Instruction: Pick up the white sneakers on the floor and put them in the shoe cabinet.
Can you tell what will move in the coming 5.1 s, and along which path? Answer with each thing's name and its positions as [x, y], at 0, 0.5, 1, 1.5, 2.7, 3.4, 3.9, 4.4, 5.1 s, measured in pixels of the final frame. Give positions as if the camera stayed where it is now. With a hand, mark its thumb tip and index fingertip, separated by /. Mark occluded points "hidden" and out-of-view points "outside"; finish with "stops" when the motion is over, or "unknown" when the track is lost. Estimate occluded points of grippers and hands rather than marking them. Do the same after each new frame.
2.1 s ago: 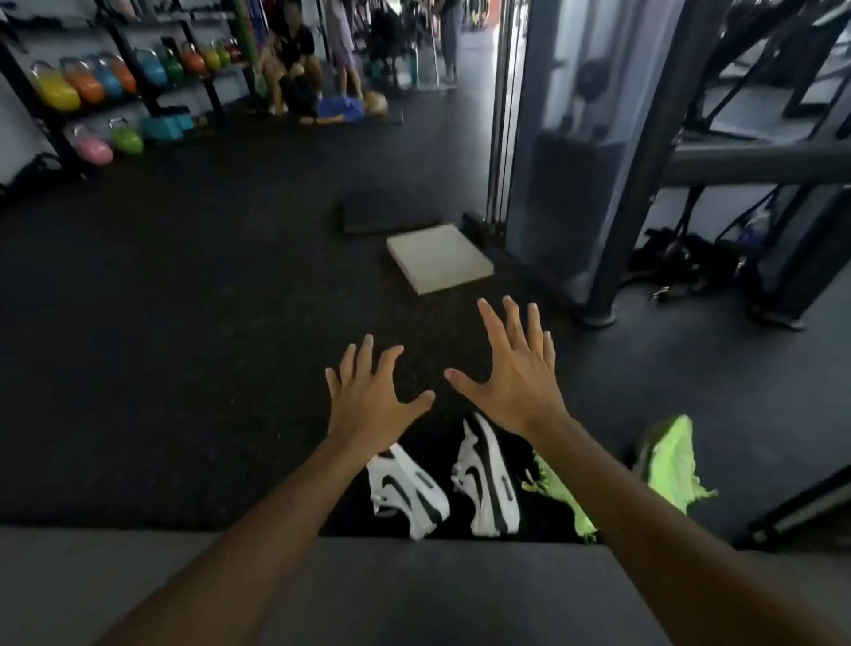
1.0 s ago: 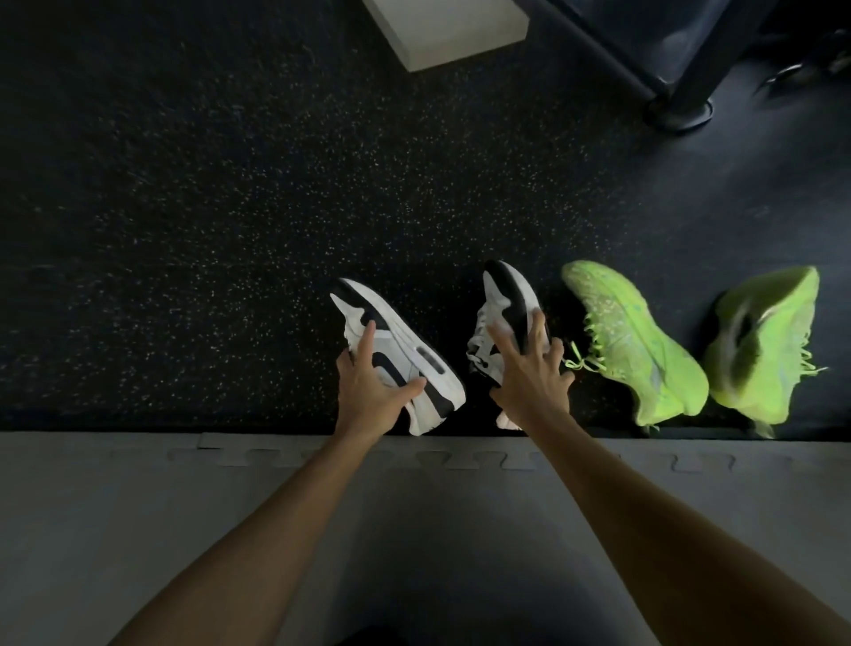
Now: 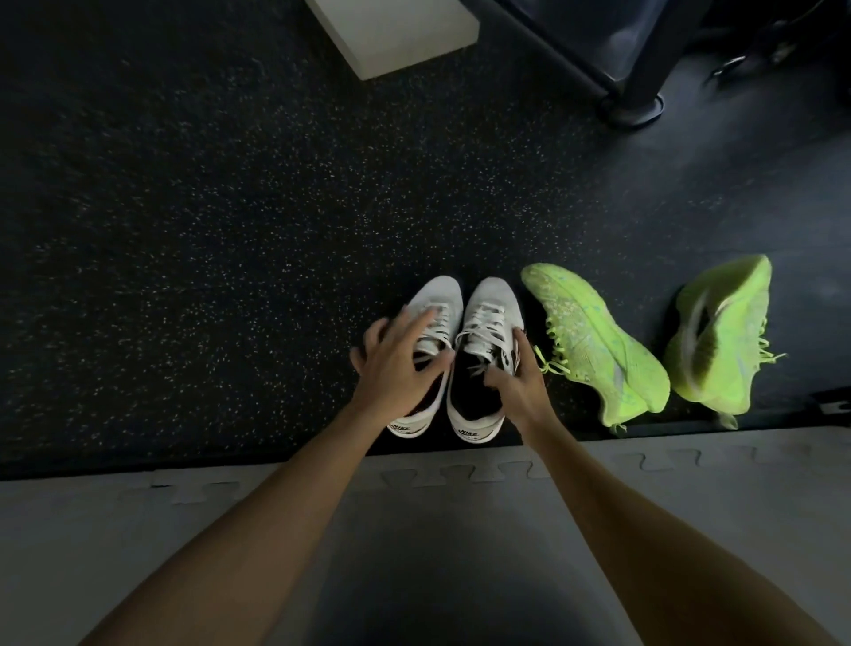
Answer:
white sneaker (left shoe): [424, 354] [423, 361] [414, 345] [469, 219] hidden hidden hidden hidden hidden
white sneaker (right shoe): [485, 360] [484, 363] [484, 340] [593, 227] outside hidden hidden hidden hidden
left hand: [446, 348]/[423, 308] [429, 343]/[432, 362] [415, 308]/[402, 300] [554, 82]/[466, 76] unknown
right hand: [483, 369]/[511, 329] [483, 350]/[522, 327] [489, 311]/[520, 285] [705, 143]/[726, 78] unknown

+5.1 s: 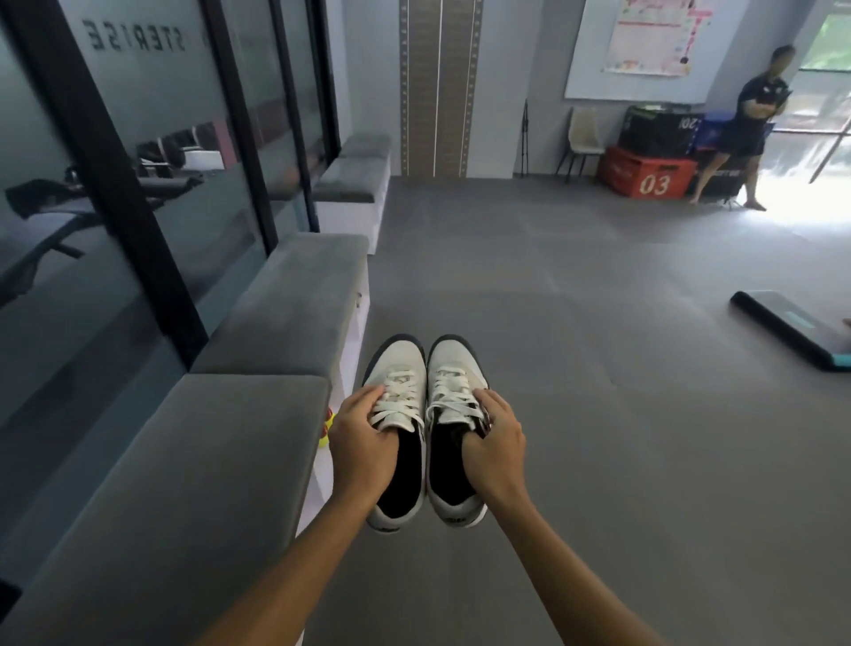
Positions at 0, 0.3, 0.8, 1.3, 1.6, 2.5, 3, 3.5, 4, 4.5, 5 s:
white sneaker (left shoe): [395, 429] [434, 298] [453, 211] [454, 168] [453, 151] [450, 125] [445, 114] [442, 108] [438, 102] [436, 100] [425, 96]
white sneaker (right shoe): [456, 428] [473, 306] [477, 216] [472, 175] [468, 156] [462, 125] [454, 119] [450, 113] [446, 105] [443, 102] [430, 98]
left hand: [385, 413]/[383, 383] [429, 294]/[438, 281] [447, 215]/[452, 208] [448, 173]/[454, 167] [448, 156]/[453, 151] [450, 129]/[451, 124] [449, 120]/[446, 117] [446, 111]/[443, 111] [441, 105]/[439, 104] [438, 103]/[437, 101] [426, 98]/[424, 97]
right hand: [473, 434]/[470, 391] [486, 314]/[474, 281] [482, 226]/[474, 206] [477, 181]/[471, 168] [472, 163]/[467, 152] [457, 122]/[460, 124] [450, 120]/[453, 118] [447, 112]/[450, 110] [443, 106]/[445, 103] [441, 102]/[442, 100] [428, 99]/[429, 96]

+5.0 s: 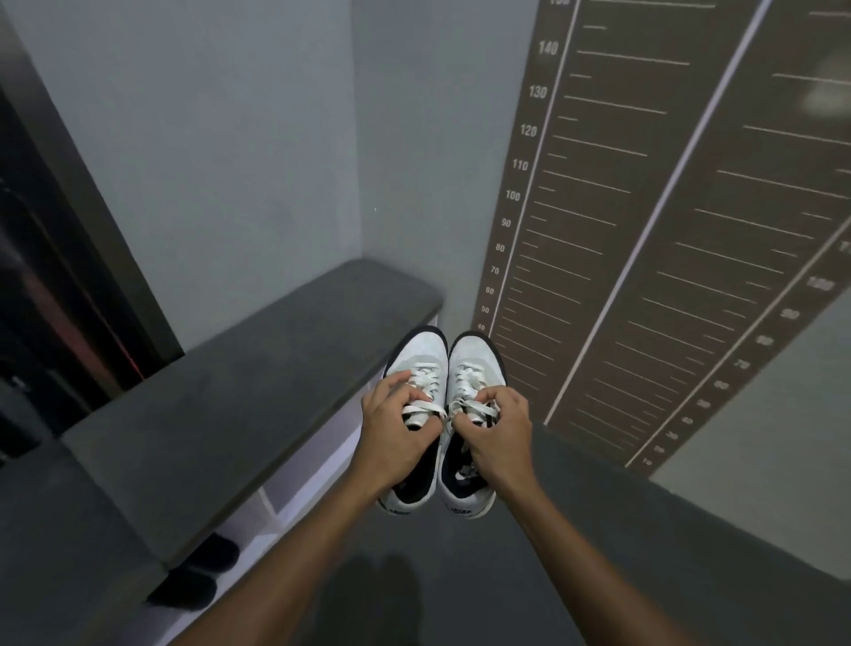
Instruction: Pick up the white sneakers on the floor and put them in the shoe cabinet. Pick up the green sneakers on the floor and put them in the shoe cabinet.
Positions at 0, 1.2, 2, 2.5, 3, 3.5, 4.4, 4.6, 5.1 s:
white sneaker (left shoe): [414, 418] [351, 501] [283, 490] [278, 492] [278, 491] [290, 482] hidden hidden hidden
white sneaker (right shoe): [473, 422] [373, 482] [300, 472] [296, 473] [296, 473] [305, 466] hidden hidden hidden
left hand: [434, 417]/[427, 399] [358, 496]/[350, 495] [279, 477]/[283, 479] [277, 476]/[270, 477] [278, 478]/[270, 477] [315, 486]/[304, 483] outside unknown
right hand: [456, 420]/[469, 406] [364, 489]/[365, 477] [290, 468]/[292, 461] [285, 467]/[283, 460] [289, 477]/[281, 460] [315, 480]/[306, 470] outside unknown

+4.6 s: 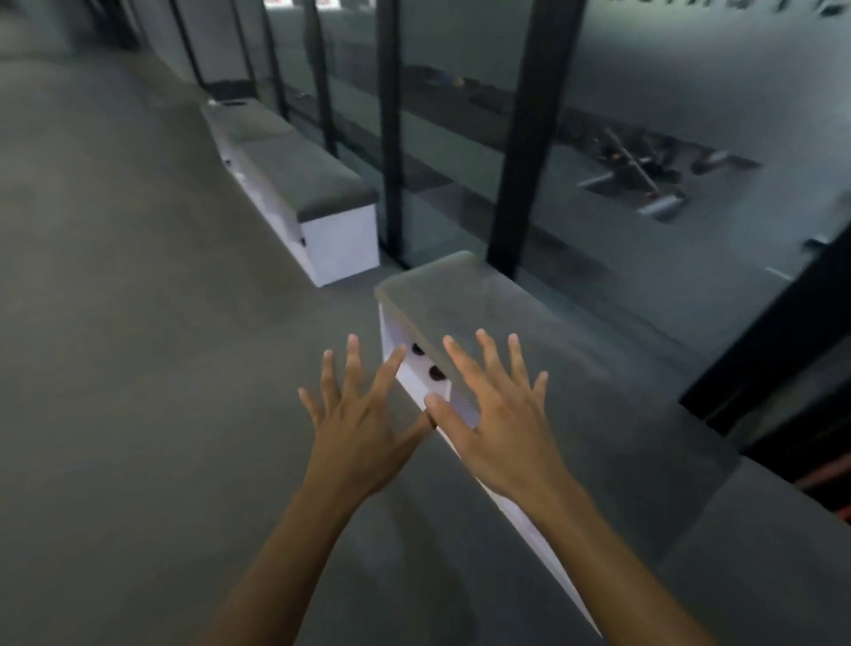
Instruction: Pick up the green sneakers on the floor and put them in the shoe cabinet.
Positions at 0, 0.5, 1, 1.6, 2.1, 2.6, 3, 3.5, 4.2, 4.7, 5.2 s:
left hand: [441, 414]/[401, 340] [298, 228]/[264, 200] [209, 136]/[183, 122] [164, 99]/[151, 104] [143, 77]/[138, 78] [132, 53]/[128, 56] [126, 41]/[123, 43] [128, 28]/[124, 28] [141, 19]/[141, 20] [159, 14]/[158, 14] [186, 14]/[189, 13]
right hand: [431, 395]/[449, 332] [289, 220]/[298, 181] [204, 133]/[208, 105] [182, 94]/[186, 90] [159, 66]/[166, 66] [142, 47]/[145, 44] [135, 39]/[139, 36] [134, 29]/[138, 27] [141, 19]/[147, 18] [159, 14]/[166, 14] [187, 16]/[194, 14]

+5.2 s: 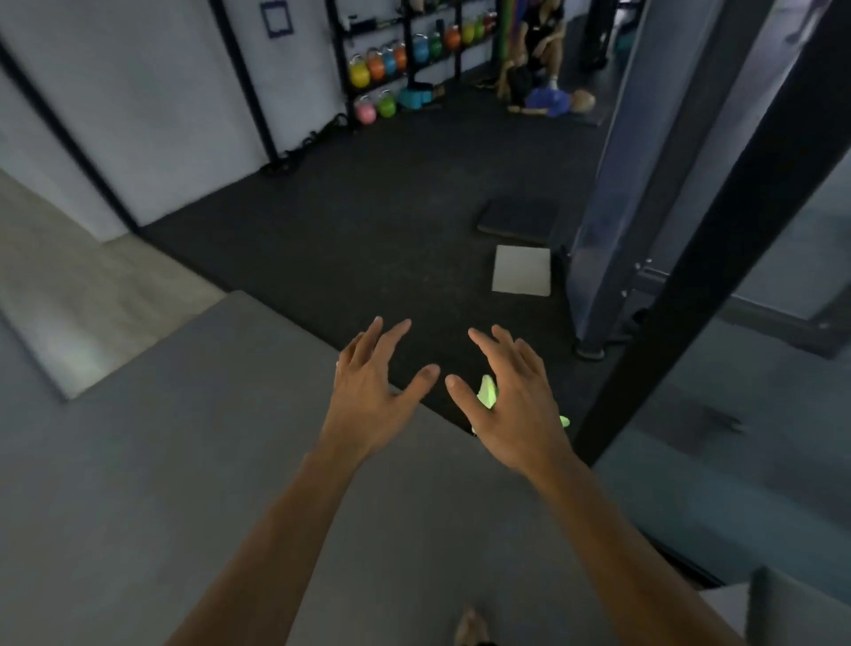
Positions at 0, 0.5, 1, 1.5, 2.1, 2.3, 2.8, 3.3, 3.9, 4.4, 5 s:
neon green sneaker (left shoe): [487, 393] [487, 393] [487, 393] [487, 393] [496, 407] [498, 404] [491, 413] stops
neon green sneaker (right shoe): [564, 422] [564, 422] [564, 422] [564, 422] [524, 423] [525, 419] [513, 421] stops
left hand: [435, 368]/[408, 319] [462, 244]/[452, 218] [491, 317]/[488, 302] [491, 400]/[487, 384] [500, 410]/[498, 389] [498, 407]/[507, 390] [501, 407]/[508, 398] [497, 411]/[500, 391] [497, 410]/[492, 400] [498, 433]/[498, 405] [493, 432]/[498, 408]
right hand: [451, 377]/[472, 328] [467, 238]/[487, 215] [496, 306]/[514, 293] [502, 401]/[516, 394] [506, 420]/[532, 412] [509, 426]/[526, 408] [504, 417]/[511, 409] [516, 414]/[531, 407] [519, 416]/[520, 424] [499, 429]/[519, 416] [499, 432]/[517, 417]

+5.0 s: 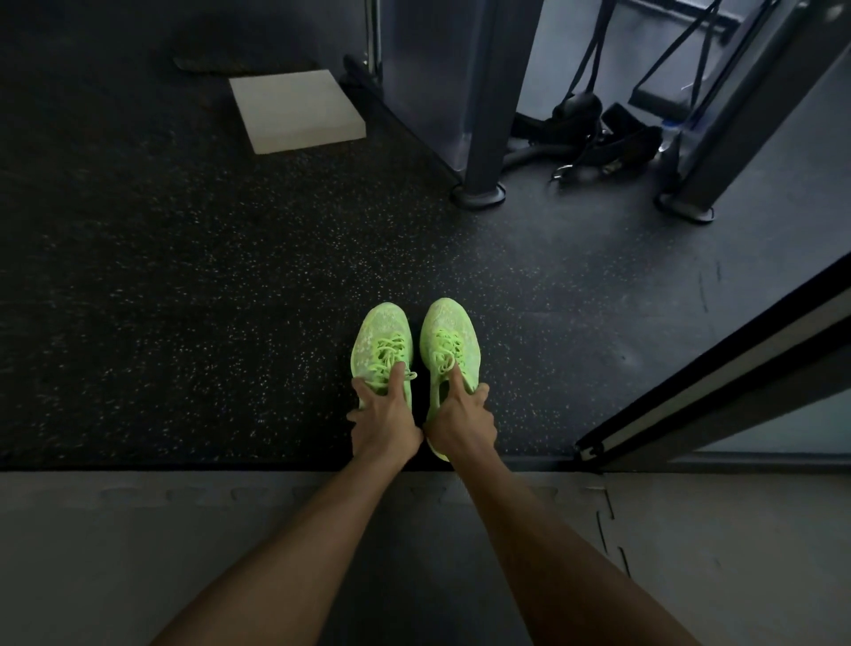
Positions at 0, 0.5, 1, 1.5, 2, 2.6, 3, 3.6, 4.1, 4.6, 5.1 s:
neon green sneaker (left shoe): [383, 373] [382, 340] outside hidden hidden hidden hidden hidden hidden hidden hidden
neon green sneaker (right shoe): [451, 370] [449, 338] outside hidden hidden hidden hidden hidden hidden hidden hidden
left hand: [416, 428]/[399, 363] [407, 384]/[398, 324] outside unknown
right hand: [432, 420]/[453, 359] [422, 385]/[448, 324] outside unknown

